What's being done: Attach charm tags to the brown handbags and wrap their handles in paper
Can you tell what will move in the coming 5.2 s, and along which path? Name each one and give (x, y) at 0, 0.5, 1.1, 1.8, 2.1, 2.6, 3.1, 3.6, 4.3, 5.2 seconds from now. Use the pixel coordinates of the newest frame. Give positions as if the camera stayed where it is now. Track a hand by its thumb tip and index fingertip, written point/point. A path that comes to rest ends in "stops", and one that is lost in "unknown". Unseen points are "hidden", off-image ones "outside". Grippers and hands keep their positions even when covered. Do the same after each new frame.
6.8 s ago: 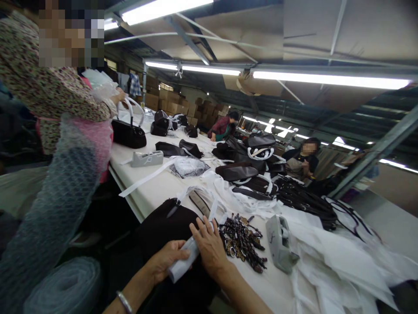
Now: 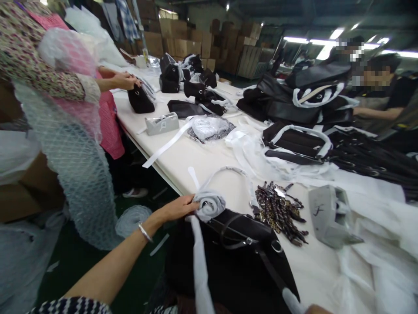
dark brown handbag: (232, 266) (221, 279) (224, 273) (222, 262) (223, 259) (212, 243) (222, 201) (220, 201) (214, 196) (214, 196)
paper-wrapped shoulder strap: (210, 206) (222, 232) hidden hidden hidden hidden hidden hidden hidden hidden
left hand: (202, 205)/(203, 207) (214, 235)/(215, 231) (213, 233)/(217, 233) (212, 185)/(210, 189) (213, 192)/(206, 183) (189, 203)/(183, 200) (218, 183)/(214, 167) (220, 180)/(217, 165) (238, 214)/(238, 205) (370, 274)/(366, 274)

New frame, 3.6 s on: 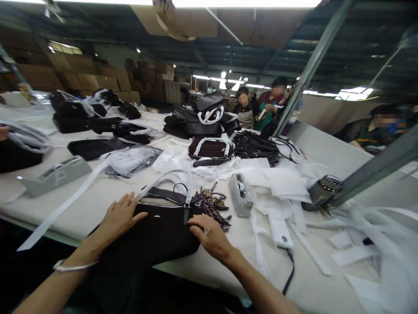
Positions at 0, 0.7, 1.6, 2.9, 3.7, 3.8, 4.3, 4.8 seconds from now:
dark brown handbag: (149, 234) (140, 232) stops
thin plastic tag fastener: hidden hidden (262, 232) (212, 227) (206, 213) (207, 215) (218, 213) (222, 215)
left hand: (143, 212)/(139, 197) (169, 237)/(171, 226) (254, 224)/(255, 225) (211, 223)/(210, 227) (204, 211)/(200, 218) (206, 213)/(202, 220) (206, 195)/(211, 194) (213, 199)/(214, 201)
right hand: (192, 229)/(187, 224) (255, 226)/(256, 225) (265, 233)/(263, 233) (241, 225)/(238, 217) (207, 212)/(204, 214) (207, 214)/(205, 217) (221, 215)/(219, 213) (226, 219)/(222, 215)

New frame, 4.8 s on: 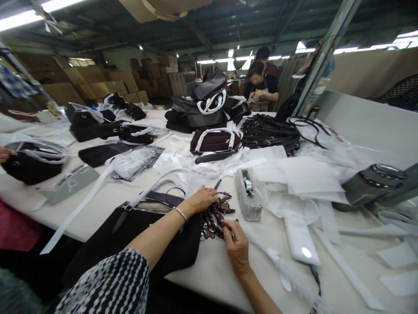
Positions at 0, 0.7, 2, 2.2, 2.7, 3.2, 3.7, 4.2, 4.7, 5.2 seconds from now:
leopard-print charm with ring: hidden (192, 199) (171, 271) (170, 277) (178, 266) (181, 239) (189, 228) (188, 227) (186, 228) (175, 237)
left hand: (215, 202)/(216, 203) (197, 187)/(199, 196) (170, 254)/(174, 257) (172, 257)/(173, 259) (173, 237)/(175, 241) (187, 211)/(183, 208) (182, 211)/(178, 209) (179, 213)/(178, 210) (178, 212)/(175, 211) (177, 223)/(174, 223)
right hand: (227, 228)/(222, 223) (229, 228)/(226, 222) (178, 250)/(184, 252) (177, 254)/(184, 261) (182, 242)/(183, 243) (178, 214)/(181, 222) (188, 209)/(188, 216) (187, 209)/(188, 215) (179, 214)/(182, 221) (178, 223)/(179, 226)

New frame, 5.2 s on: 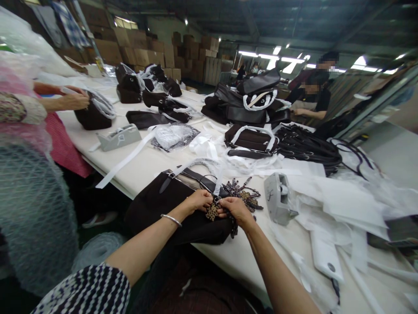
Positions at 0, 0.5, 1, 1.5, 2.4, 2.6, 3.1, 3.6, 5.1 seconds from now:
leopard-print charm with ring: (213, 212) (212, 213) (209, 218) (207, 216) (206, 216) (206, 217) (205, 216) (207, 212) (211, 213)
left hand: (216, 201)/(212, 201) (215, 206)/(213, 205) (216, 209)/(212, 205) (213, 211)/(211, 205) (211, 204)/(212, 206) (210, 205)/(212, 206) (208, 203)/(210, 206) (209, 199)/(207, 199) (207, 198)/(212, 193)
right hand: (218, 202)/(219, 204) (219, 210)/(217, 210) (220, 210)/(215, 201) (217, 208)/(215, 212) (217, 207)/(215, 211) (217, 207)/(215, 211) (215, 206)/(214, 210) (218, 208)/(216, 210) (218, 201)/(218, 196)

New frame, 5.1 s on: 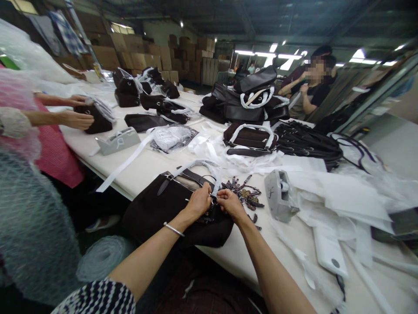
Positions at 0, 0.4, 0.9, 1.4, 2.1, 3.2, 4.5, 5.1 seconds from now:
left hand: (207, 197)/(212, 192) (212, 197)/(216, 194) (211, 198)/(215, 194) (213, 198)/(215, 197) (210, 196)/(214, 195) (224, 197)/(224, 200) (224, 195)/(222, 198) (220, 200)/(219, 201)
right hand: (218, 200)/(218, 195) (218, 198)/(219, 195) (219, 202)/(218, 195) (218, 200)/(217, 194) (220, 201)/(218, 192) (231, 203)/(227, 196) (230, 197)/(232, 194) (221, 202)/(223, 199)

